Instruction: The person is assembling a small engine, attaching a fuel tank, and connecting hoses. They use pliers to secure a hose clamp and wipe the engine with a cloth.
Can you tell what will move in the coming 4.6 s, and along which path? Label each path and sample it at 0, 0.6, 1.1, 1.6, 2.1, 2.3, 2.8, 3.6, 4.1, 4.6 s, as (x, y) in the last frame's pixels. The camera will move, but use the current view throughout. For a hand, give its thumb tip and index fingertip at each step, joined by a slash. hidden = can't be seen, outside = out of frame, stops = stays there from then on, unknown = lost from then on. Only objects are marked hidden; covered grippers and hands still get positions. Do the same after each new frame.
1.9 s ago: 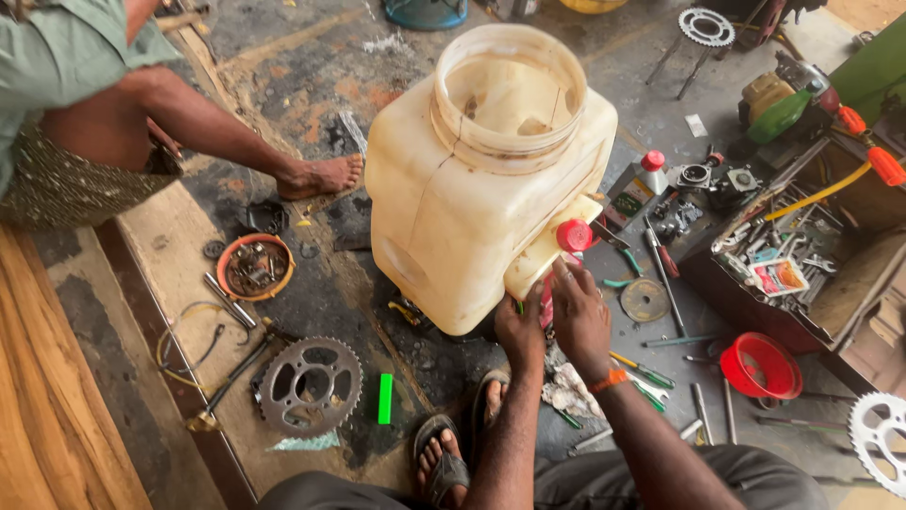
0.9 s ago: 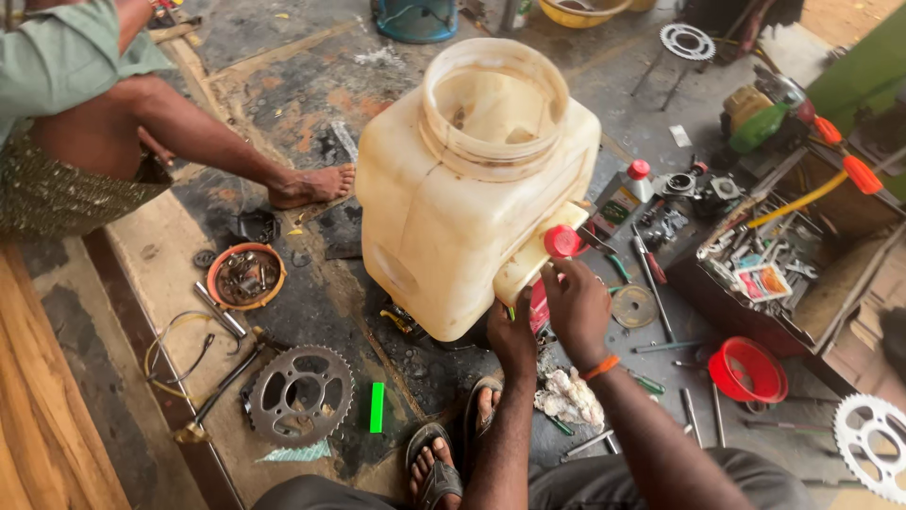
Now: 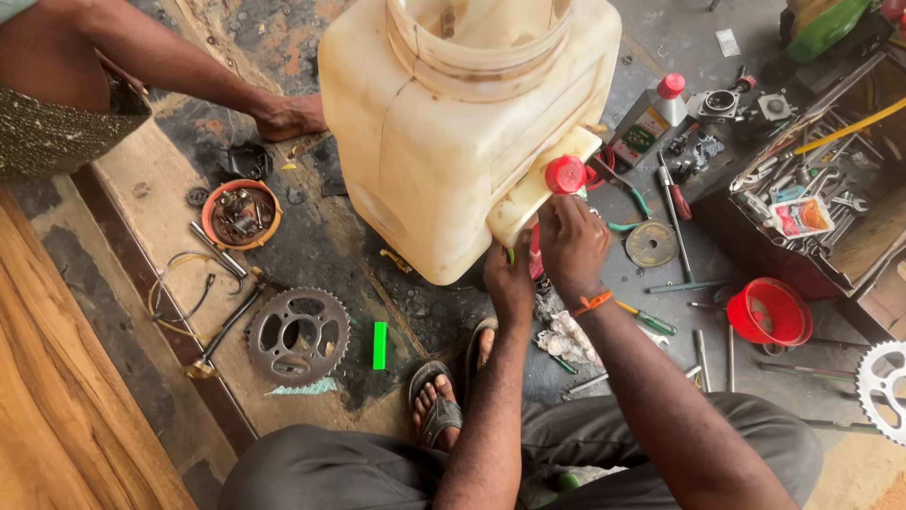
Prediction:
pink-handled pliers: (613, 341) (613, 341) (612, 324) (623, 291) (590, 228) (589, 257) (590, 235) (587, 231) (620, 295) (611, 322)
green fuel hose: (510, 254) (505, 237) (500, 251) (502, 251) (500, 253) (500, 249) (502, 251) (501, 255) (493, 265) (441, 267)
left hand: (525, 229)/(518, 216) (526, 226)/(515, 219) (525, 238)/(515, 231) (522, 235)/(514, 228) (518, 237)/(499, 224) (520, 237)/(507, 229) (522, 237)/(507, 222) (519, 236)/(502, 223) (489, 305)/(483, 292) (434, 275)/(441, 277)
right hand: (542, 201)/(551, 205) (599, 308)/(609, 302) (605, 319)/(615, 326) (607, 299)/(594, 291) (590, 242)/(596, 253) (588, 243)/(592, 278) (593, 257)/(596, 233) (580, 244)/(606, 276) (613, 311)/(614, 306) (585, 324)/(588, 308)

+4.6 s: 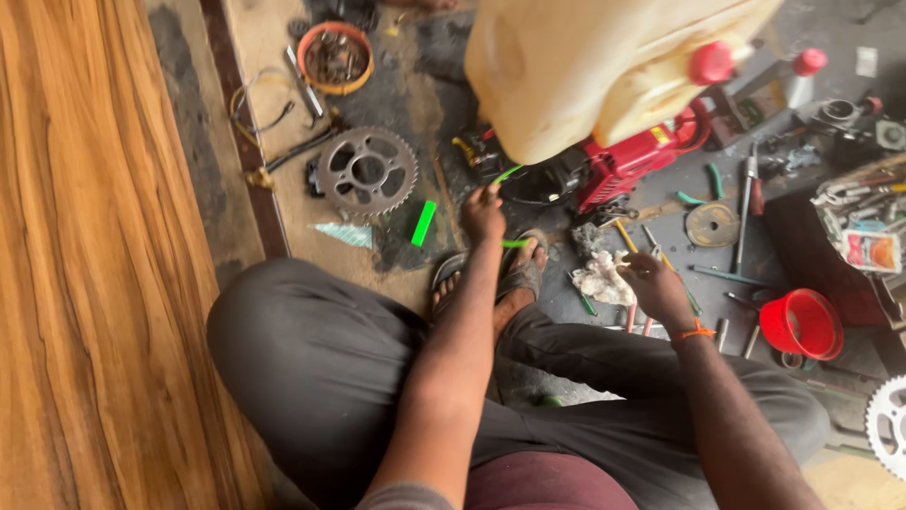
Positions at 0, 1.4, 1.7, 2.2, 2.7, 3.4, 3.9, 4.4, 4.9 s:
green fuel hose: (501, 180) (525, 183) (526, 193) (526, 210) (526, 227) (532, 245) (537, 259) (536, 251) (558, 223)
left hand: (493, 185)/(497, 191) (518, 178)/(520, 180) (522, 179)/(521, 181) (518, 195)/(519, 184) (515, 194)/(510, 198) (503, 198)/(495, 190) (507, 208)/(510, 209) (511, 192)/(518, 191) (527, 211)/(532, 208)
right hand: (622, 273)/(628, 263) (545, 178)/(534, 177) (552, 186)/(537, 184) (536, 204)/(539, 207) (542, 204)/(536, 198) (523, 223)/(531, 214) (542, 224)/(534, 227) (536, 219)/(528, 224) (566, 223)/(553, 225)

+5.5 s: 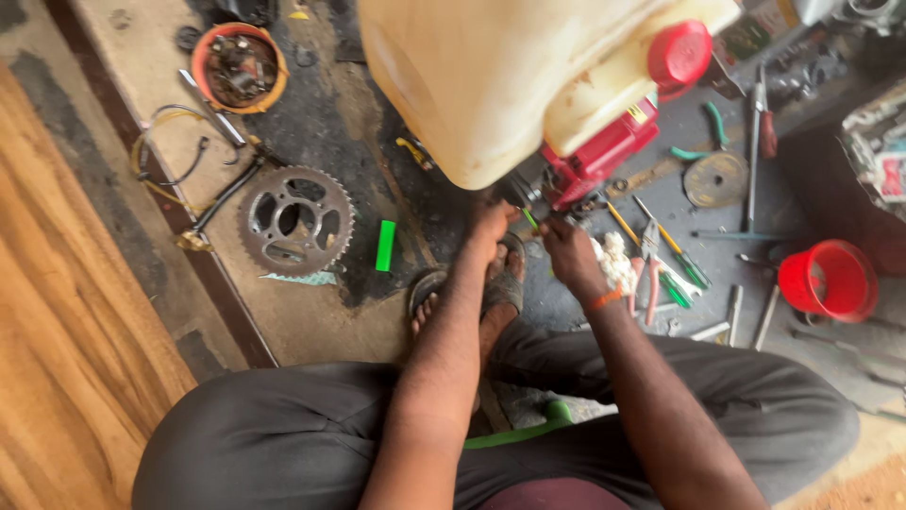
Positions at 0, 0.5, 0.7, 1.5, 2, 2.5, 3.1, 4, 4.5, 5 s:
pink-handled pliers: (647, 266) (647, 266) (647, 266) (647, 266) (647, 266) (647, 266) (647, 266) (658, 253) (665, 255) (584, 268)
green fuel hose: (528, 217) (513, 211) (528, 209) (557, 195) (583, 201) (567, 203) (553, 176) (525, 186) (512, 191) (509, 193)
left hand: (508, 201)/(508, 185) (498, 168)/(506, 174) (519, 166)/(522, 174) (544, 157)/(551, 150) (560, 166)/(563, 161) (542, 200)/(555, 196) (532, 193)/(539, 192) (521, 190)/(527, 188) (517, 195)/(516, 187) (518, 197)/(515, 189)
right hand: (543, 225)/(540, 228) (527, 228)/(521, 229) (535, 231)/(529, 231) (574, 215)/(572, 220) (591, 212)/(592, 217) (576, 205)/(575, 196) (592, 235)/(581, 228) (643, 261)/(664, 260) (656, 264)/(651, 261) (587, 273)/(573, 255)

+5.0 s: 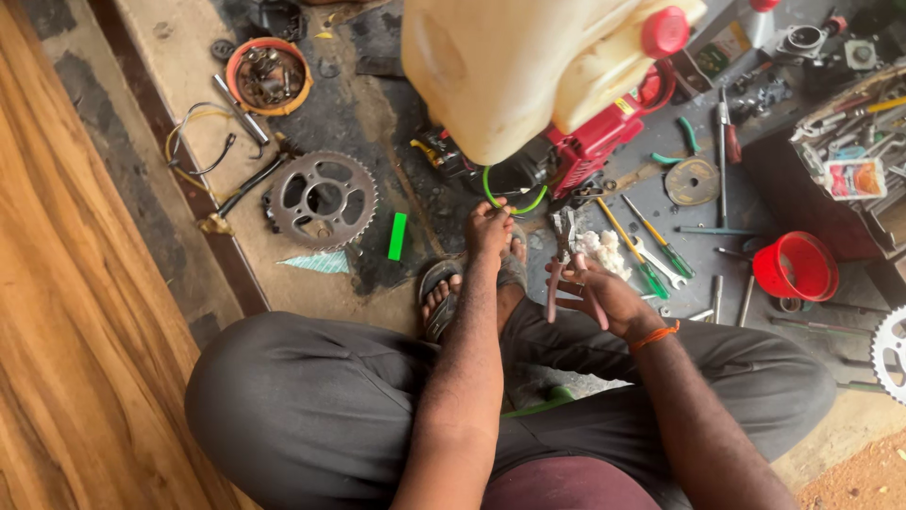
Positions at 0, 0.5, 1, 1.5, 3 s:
pink-handled pliers: (571, 262) (539, 246) (536, 257) (581, 265) (623, 283)
green fuel hose: (500, 205) (506, 212) (499, 210) (498, 200) (529, 205)
short green hose piece: hidden hidden (541, 218) (582, 240) (605, 235)
right hand: (574, 269)/(560, 256) (543, 248)/(537, 251) (523, 263)/(548, 262) (576, 264)/(586, 258) (550, 199)/(539, 199)

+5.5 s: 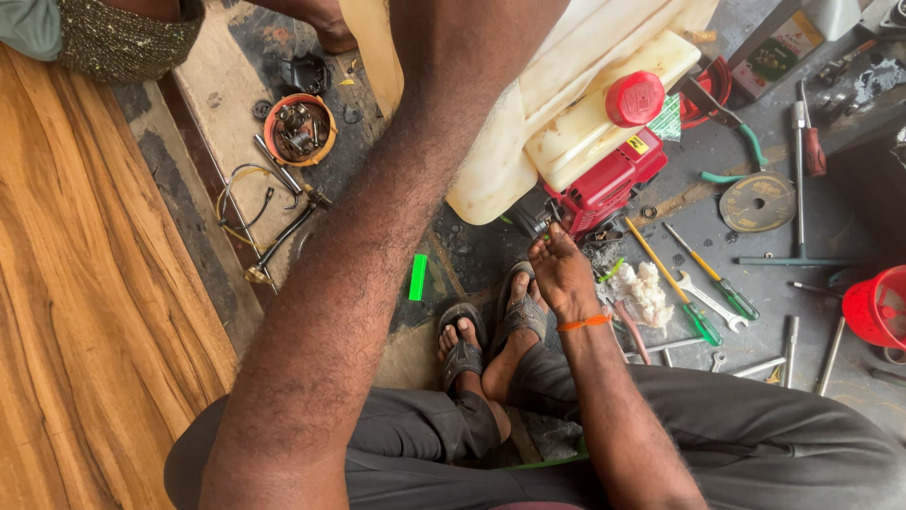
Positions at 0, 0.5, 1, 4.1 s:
green fuel hose: (548, 234) (547, 234) hidden (519, 240)

